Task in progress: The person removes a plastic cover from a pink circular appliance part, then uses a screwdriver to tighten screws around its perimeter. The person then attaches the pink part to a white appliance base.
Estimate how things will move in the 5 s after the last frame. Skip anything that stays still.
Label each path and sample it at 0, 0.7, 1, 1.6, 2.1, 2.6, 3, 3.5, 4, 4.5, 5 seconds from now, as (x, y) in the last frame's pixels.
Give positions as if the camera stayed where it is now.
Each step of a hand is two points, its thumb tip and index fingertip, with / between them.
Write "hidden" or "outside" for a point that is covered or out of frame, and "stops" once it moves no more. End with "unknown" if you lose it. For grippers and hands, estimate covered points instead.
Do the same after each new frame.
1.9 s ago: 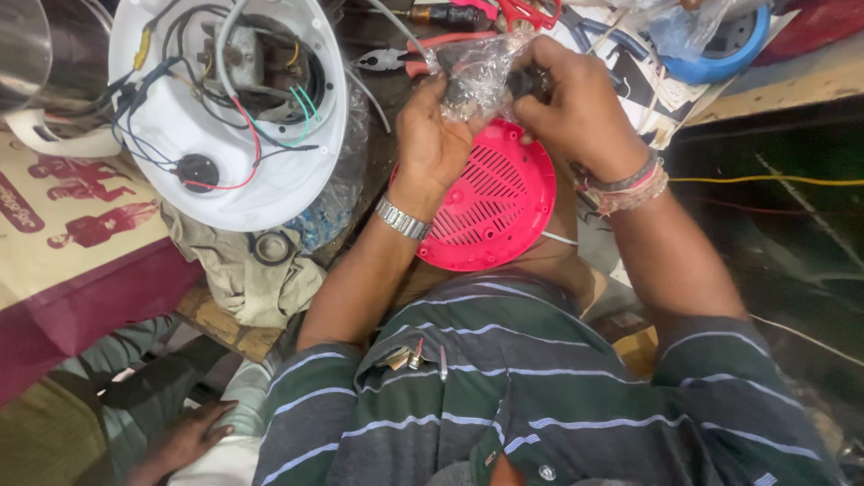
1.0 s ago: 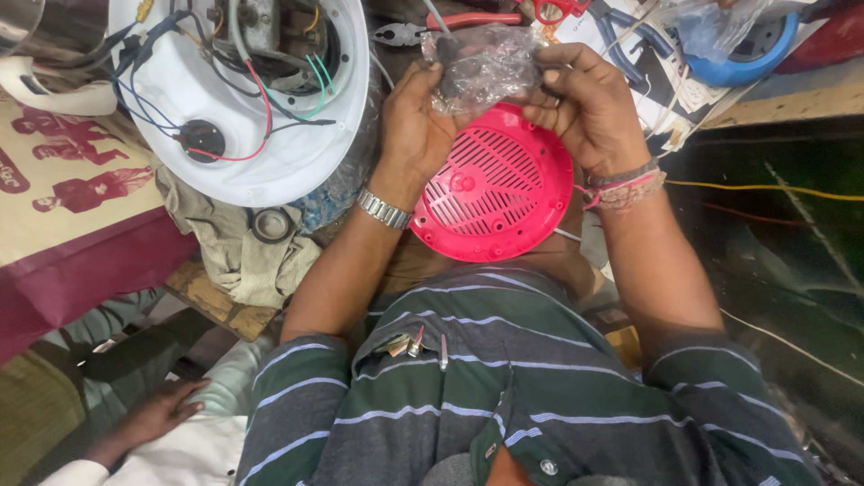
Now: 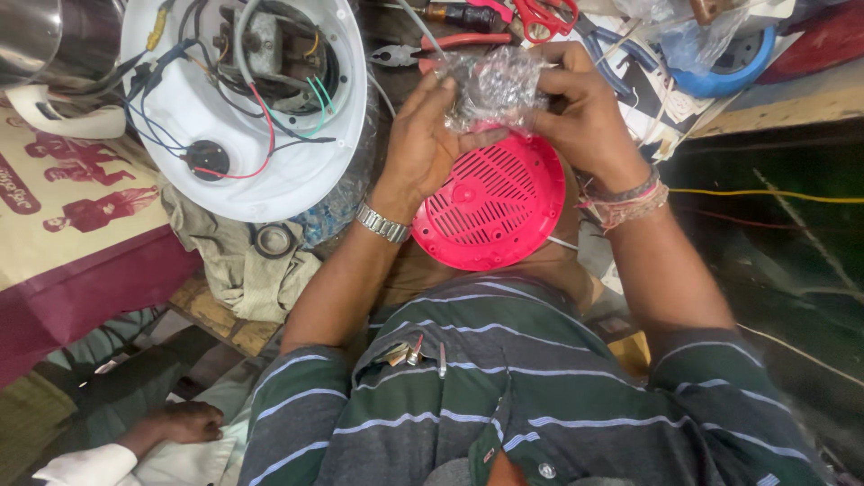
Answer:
pink round vented cover: (489, 197) (489, 197) (489, 197) (489, 197) (489, 197) (489, 197) (512, 162) (508, 133) (515, 144) (518, 152) (537, 188)
clear plastic bag of small parts: (494, 89) (502, 94) (494, 47) outside outside hidden hidden hidden hidden hidden hidden
small black rubber feet: hidden hidden hidden hidden hidden (525, 91) (629, 86) (511, 182) (531, 93) (536, 109) (624, 95)
left hand: (446, 85)/(464, 62) (479, 84)/(472, 76) (452, 27)/(458, 22) (492, 64)/outside outside (451, 101)/(440, 67) (450, 154)/(458, 120) (425, 101)/(416, 81) (496, 113)/(500, 69) (506, 133)/(517, 82) (512, 176)/(519, 131)
right hand: (525, 117)/(527, 94) (504, 102)/(522, 97) (530, 33)/(532, 23) outside outside (529, 78)/(515, 70) (648, 73)/(637, 54) (519, 176)/(505, 167) (543, 90)/(534, 86) (535, 108)/(543, 103) (619, 83)/(617, 91)

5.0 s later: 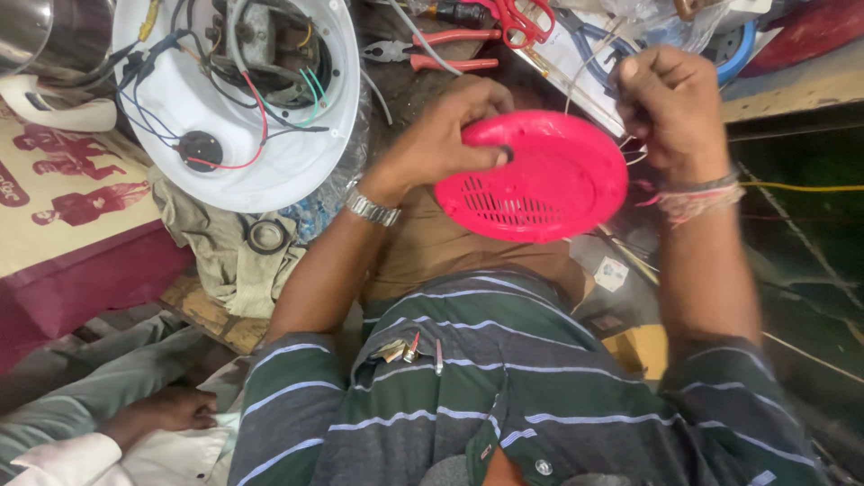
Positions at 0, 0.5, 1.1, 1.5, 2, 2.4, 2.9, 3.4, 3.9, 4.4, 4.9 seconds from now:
pink round vented cover: (531, 175) (512, 235) (510, 239) (513, 249) (506, 247) (507, 255) (508, 259) (510, 271) (513, 268) (506, 272) (510, 274)
small black rubber feet: (618, 84) (453, 203) hidden hidden hidden hidden hidden hidden hidden hidden hidden
left hand: (506, 163)/(513, 118) (449, 209)/(463, 151) (452, 218)/(477, 170) (453, 239)/(479, 193) (443, 242)/(471, 200) (445, 248)/(475, 208) (448, 255)/(479, 217) (444, 271)/(480, 234) (444, 264)/(479, 221) (440, 273)/(470, 228) (442, 272)/(462, 227)
right hand: (614, 71)/(611, 79) (467, 199)/(455, 178) (469, 199)/(454, 189) (473, 217)/(472, 213) (467, 223)/(453, 212) (462, 219)/(471, 219) (469, 221)/(462, 219) (467, 237)/(461, 242) (453, 231)/(442, 220) (456, 246)/(470, 237) (473, 223)/(471, 222)

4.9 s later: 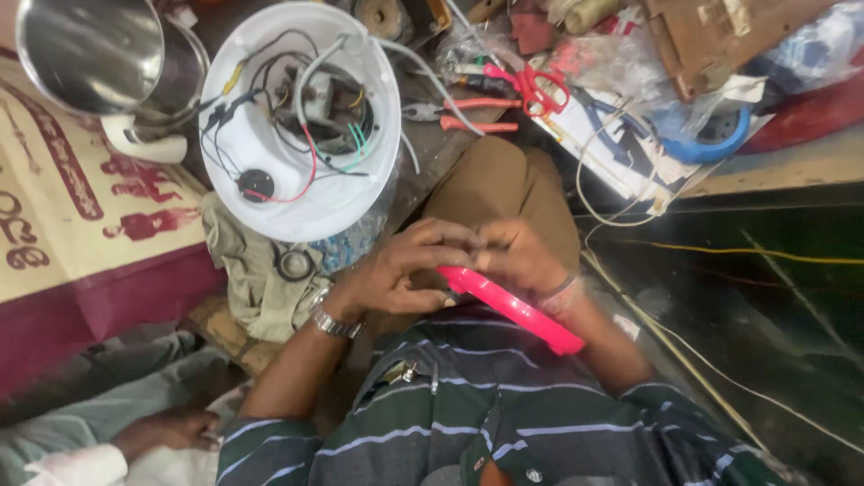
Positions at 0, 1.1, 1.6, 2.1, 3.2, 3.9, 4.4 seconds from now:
pink round vented cover: (512, 309) (485, 255) (487, 254) (488, 250) (519, 156) (527, 164) (533, 173)
small green-handled screwdriver: hidden hidden hidden hidden hidden (515, 195) (494, 195)
small black rubber feet: hidden (419, 263) (423, 260) (424, 255) (456, 162) (454, 179) (464, 188)
red-handled scissors: (535, 88) (535, 88) (556, 60) (575, 36) (551, 46) hidden hidden
left hand: (448, 298)/(468, 258) (421, 271)/(425, 235) (425, 268)/(427, 231) (424, 264)/(430, 226) (456, 171)/(451, 129) (455, 186)/(454, 137) (465, 196)/(467, 146)
right hand: (479, 257)/(477, 256) (420, 143)/(416, 127) (503, 65)/(511, 52) (488, 51)/(483, 45) (645, 59)/(667, 52) (510, 203)/(516, 182) (503, 217)/(493, 186)

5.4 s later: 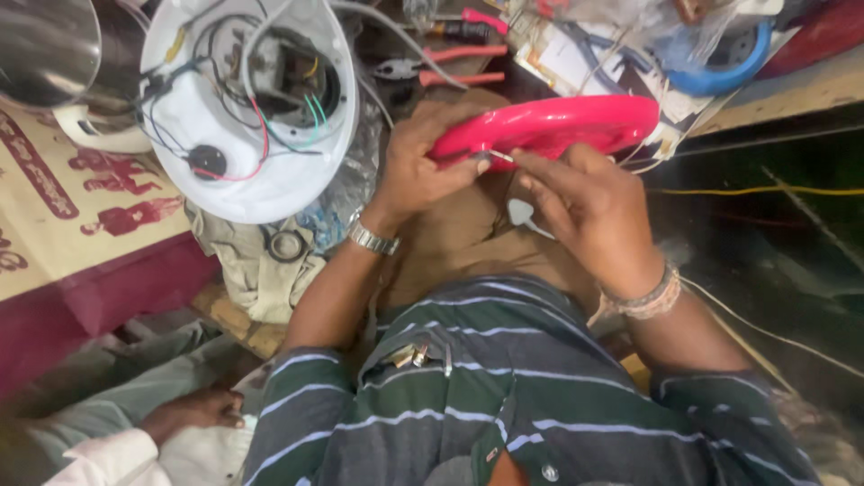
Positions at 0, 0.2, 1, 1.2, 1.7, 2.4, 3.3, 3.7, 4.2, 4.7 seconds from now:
pink round vented cover: (544, 131) (545, 125) (547, 116) (544, 113) (532, 145) (489, 164) (477, 182) (478, 181) (478, 186) (480, 190)
small green-handled screwdriver: (513, 159) (517, 151) (505, 152) (503, 152) (467, 162) (426, 174) (466, 260) stops
left hand: (487, 159)/(484, 103) (483, 159)/(478, 102) (479, 148)/(484, 91) (479, 147)/(477, 92) (486, 191)/(511, 158) (424, 135)/(432, 115) (442, 160)/(440, 131) (441, 161)/(441, 135) (448, 164)/(446, 138) (449, 167)/(438, 150)
right hand: (534, 180)/(525, 147) (531, 181)/(523, 146) (517, 176)/(501, 134) (515, 185)/(518, 159) (568, 235)/(557, 186) (432, 211)/(425, 173) (439, 142)/(446, 121) (443, 134)/(460, 137) (438, 149)/(459, 98) (444, 153)/(442, 117)

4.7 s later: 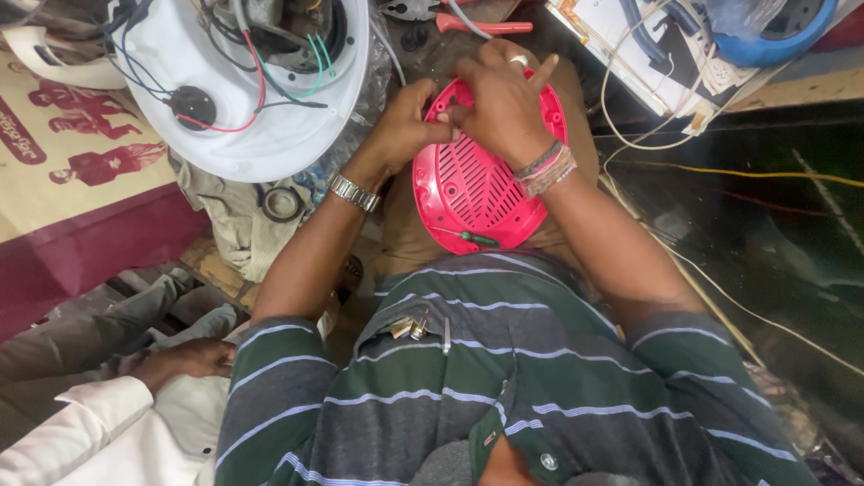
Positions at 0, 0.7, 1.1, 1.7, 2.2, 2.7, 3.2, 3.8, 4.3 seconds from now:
left hand: (457, 134)/(446, 114) (455, 130)/(447, 105) (452, 131)/(444, 108) (455, 142)/(456, 112) (462, 138)/(458, 111) (459, 139)/(464, 103) (461, 137)/(465, 99) (461, 141)/(455, 107) (458, 136)/(460, 94)
right hand: (453, 118)/(453, 76) (475, 91)/(476, 64) (451, 108)/(454, 93) (461, 118)/(480, 120) (476, 120)/(468, 94) (477, 113)/(466, 103) (469, 113)/(467, 92) (463, 107)/(465, 85) (458, 94)/(462, 76)

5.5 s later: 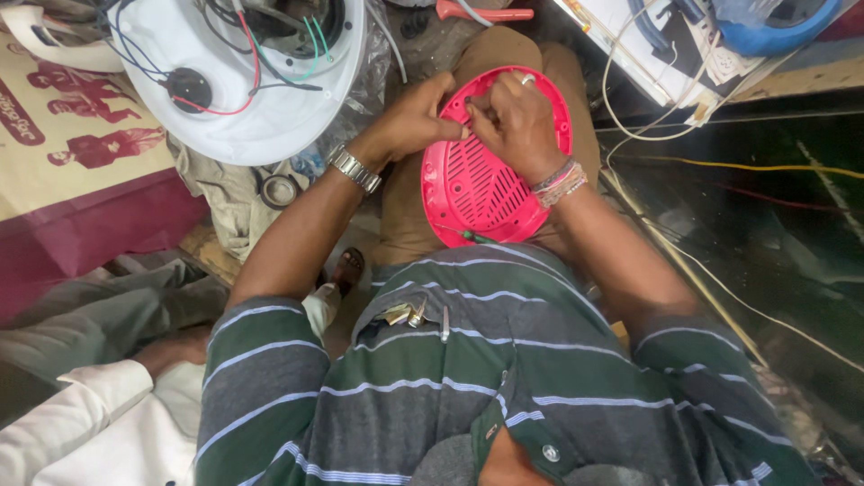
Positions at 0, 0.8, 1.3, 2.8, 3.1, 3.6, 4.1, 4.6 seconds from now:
pink round vented cover: (495, 158) (492, 150) (486, 149) (486, 143) (490, 146) (489, 150) (489, 150) (486, 157)
left hand: (462, 133)/(457, 103) (471, 91)/(461, 75) (443, 84)/(443, 80) (453, 116)/(447, 91) (457, 123)/(451, 96) (462, 126)/(450, 97) (459, 123)/(443, 98) (452, 131)/(445, 97)
right hand: (470, 108)/(488, 109) (487, 105)/(488, 88) (470, 135)/(468, 121) (451, 102)/(457, 75) (451, 102)/(457, 91) (460, 92)/(475, 93) (459, 110)/(461, 96) (447, 108)/(456, 105)

